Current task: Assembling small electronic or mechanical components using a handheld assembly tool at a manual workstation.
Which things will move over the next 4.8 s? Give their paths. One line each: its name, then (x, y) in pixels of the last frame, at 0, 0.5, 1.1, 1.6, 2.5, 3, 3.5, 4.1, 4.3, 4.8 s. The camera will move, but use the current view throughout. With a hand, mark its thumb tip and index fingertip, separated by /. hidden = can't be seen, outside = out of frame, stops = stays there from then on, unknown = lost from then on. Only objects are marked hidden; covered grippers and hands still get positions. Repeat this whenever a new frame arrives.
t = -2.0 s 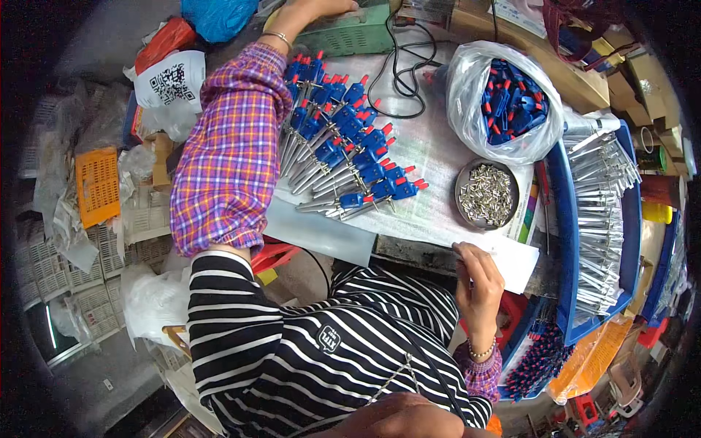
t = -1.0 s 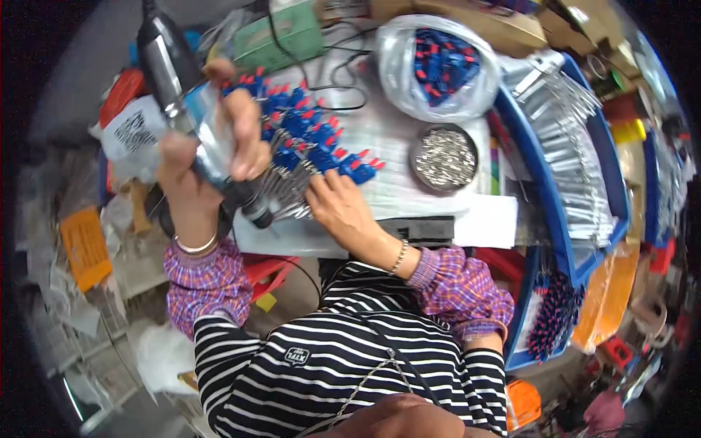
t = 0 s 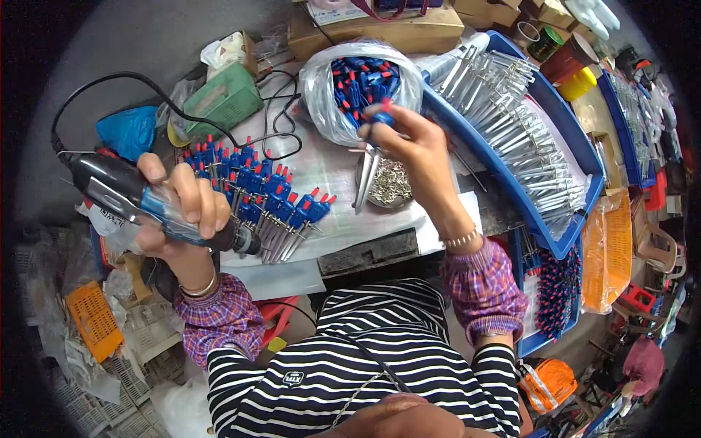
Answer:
black corded electric screwdriver: (153, 206) (166, 219) (204, 205) (343, 191) (355, 193) (366, 196) (468, 249) (470, 244) (468, 243) (457, 249)
blue metal compass with red tip: (377, 126) (284, 115) (364, 140) (468, 198) (438, 180) (444, 202) (457, 278) (439, 288) (436, 289) (442, 265)
left hand: (154, 245)/(158, 171) (173, 260)/(172, 193) (203, 239)/(211, 173) (326, 234)/(353, 164) (376, 245)/(374, 187) (384, 243)/(382, 190) (472, 285)/(472, 226) (476, 279)/(473, 224) (476, 277)/(474, 225) (472, 283)/(473, 237)
right hand: (372, 131)/(365, 117) (284, 123)/(292, 118) (351, 147)/(348, 132) (452, 206)/(465, 193) (440, 188)/(428, 171) (449, 212)/(438, 193) (436, 271)/(434, 268) (434, 287)/(423, 275) (433, 289)/(423, 279) (433, 273)/(427, 265)

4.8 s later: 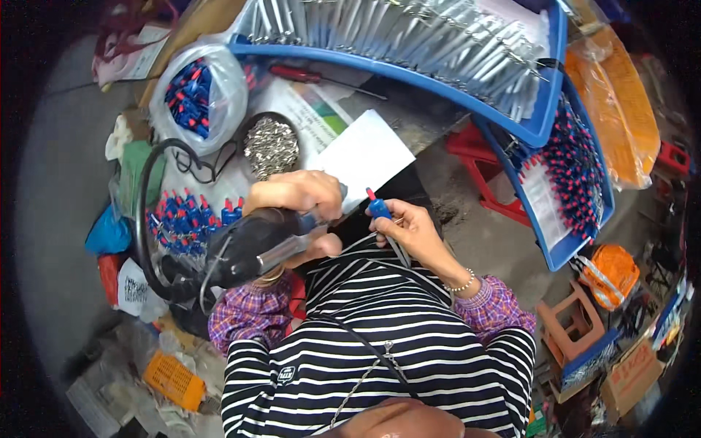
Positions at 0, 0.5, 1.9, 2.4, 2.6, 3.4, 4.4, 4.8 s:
black corded electric screwdriver: (279, 235) (261, 256) (299, 269) (295, 268) (293, 268) (322, 262) (237, 254) (244, 245)
blue metal compass with red tip: (379, 210) (357, 199) (356, 200) (356, 200) (355, 200) (353, 199) (558, 169) (528, 157)
left hand: (339, 260)/(305, 203) (317, 272)/(277, 236) (363, 296)/(323, 252) (361, 293)/(315, 252) (361, 291)/(317, 255) (373, 286)/(338, 249) (247, 296)/(226, 239) (255, 277)/(241, 227)
right hand: (375, 222)/(369, 213) (354, 211)/(352, 216) (351, 213)/(348, 217) (352, 213)/(348, 217) (351, 214)/(346, 218) (344, 211)/(342, 218) (552, 161)/(553, 157) (516, 154)/(518, 151)

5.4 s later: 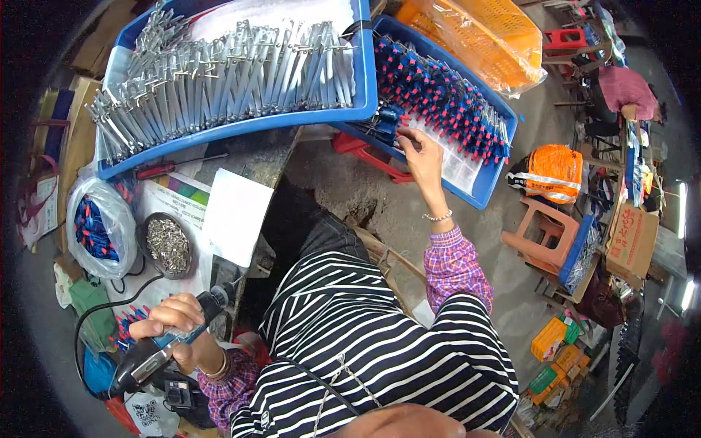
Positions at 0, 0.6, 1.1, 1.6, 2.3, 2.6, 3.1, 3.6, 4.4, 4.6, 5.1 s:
black corded electric screwdriver: (164, 341) (165, 349) (199, 414) (199, 418) (199, 414) (196, 419) (192, 421) (194, 423) (191, 411) stops
blue metal compass with red tip: hidden hidden hidden hidden hidden (187, 349) (179, 363) stops
plastic bag of blue and red parts: (102, 227) (102, 227) (102, 227) (102, 227) (102, 227) (102, 227) (102, 227) (107, 212) (98, 233) stops
left hand: (182, 357)/(158, 330) (179, 368)/(155, 341) (231, 412)/(197, 397) (220, 417)/(196, 400) (224, 417)/(198, 400) (225, 420)/(195, 404) (220, 426)/(192, 408) (221, 427)/(194, 409) (221, 420)/(192, 400) unknown
right hand: (400, 138)/(399, 134) (398, 130)/(398, 119) (198, 284)/(175, 290) (183, 308)/(165, 312) (191, 316)/(175, 317) (198, 333)/(182, 329) (191, 330)/(179, 332) (109, 261)/(101, 257) (124, 217)/(112, 220) (144, 198)/(130, 202) (150, 232)/(131, 242)

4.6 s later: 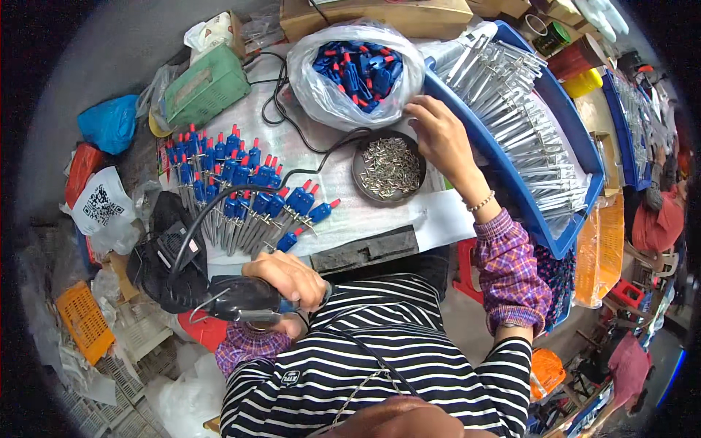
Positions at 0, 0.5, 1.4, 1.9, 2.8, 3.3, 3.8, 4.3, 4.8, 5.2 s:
black corded electric screwdriver: (253, 301) (256, 305) (253, 319) (266, 314) (444, 261) (445, 259) (443, 256) (468, 235) (448, 277) (451, 293)
blue metal compass with red tip: (286, 242) (286, 242) (381, 240) (440, 238) (439, 256) (430, 250) (426, 256) (428, 254) (423, 248) (423, 248)
right hand: (417, 122)/(411, 109) (421, 151)/(406, 133) (288, 246)/(288, 238) (431, 248)/(433, 226) (429, 263)/(421, 256) (425, 255)/(415, 249) (419, 264)/(412, 258) (419, 263)/(414, 264) (412, 256)/(407, 258) (415, 255)/(407, 257)

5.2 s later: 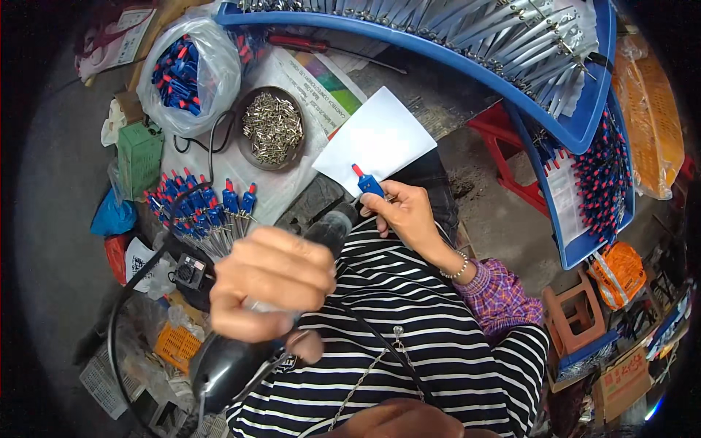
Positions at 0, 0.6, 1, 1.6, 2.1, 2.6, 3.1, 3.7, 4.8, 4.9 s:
black corded electric screwdriver: (274, 307) (321, 304) (309, 295) (291, 288) (329, 292) (310, 293) (217, 264) (210, 253) (212, 235) (210, 237)
blue metal compass with red tip: (370, 187) (368, 189) (367, 188) (366, 187) (358, 189) (357, 182) (554, 187) hidden hidden hidden
left hand: (321, 353)/(279, 317) (378, 310)/(341, 298) (378, 305)/(337, 287) (356, 310)/(306, 278) (386, 304)/(345, 278) (366, 311)/(334, 270) (214, 290)/(182, 259) (217, 268)/(191, 230) (211, 250)/(199, 213) (211, 251)/(199, 214)
right hand: (366, 198)/(363, 202) (364, 201)/(360, 201) (363, 199)/(358, 200) (362, 199)/(358, 202) (353, 199)/(352, 209) (353, 193)/(354, 202) (544, 205)/(547, 188) (631, 192)/(638, 183) (617, 218)/(624, 206) (616, 220)/(625, 207)

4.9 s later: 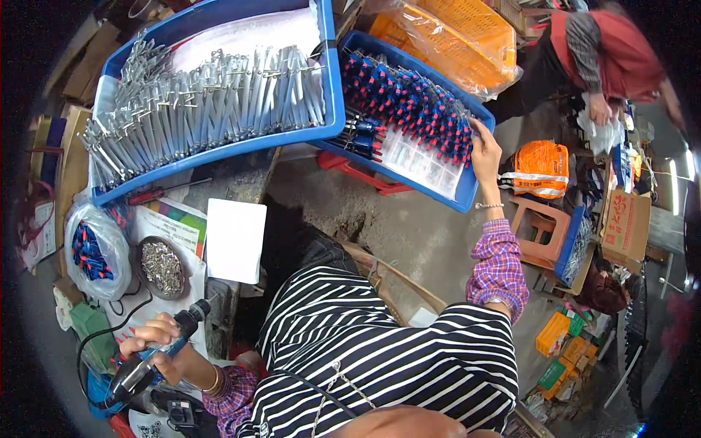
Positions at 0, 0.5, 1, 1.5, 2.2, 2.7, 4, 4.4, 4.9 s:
black corded electric screwdriver: (153, 356) (148, 361) (149, 388) (211, 435) (199, 433) (174, 431) (201, 360) (207, 360) (195, 365)
blue metal compass with red tip: (180, 333) (180, 333) (180, 333) (180, 333) (193, 342) (200, 276) (248, 274) stops
left hand: (157, 364)/(140, 343) (161, 365)/(141, 350) (167, 387)/(143, 370) (235, 431)/(211, 418) (221, 432)/(197, 419) (203, 437)/(172, 420) (247, 351)/(209, 343) (253, 340)/(213, 339) (248, 362)/(196, 351)
right hand: (474, 137)/(471, 121) (447, 153)/(443, 143) (259, 242)/(268, 253) (269, 284)/(271, 282) (204, 341)/(193, 334) (209, 280)/(204, 268) (249, 284)/(251, 287) stops

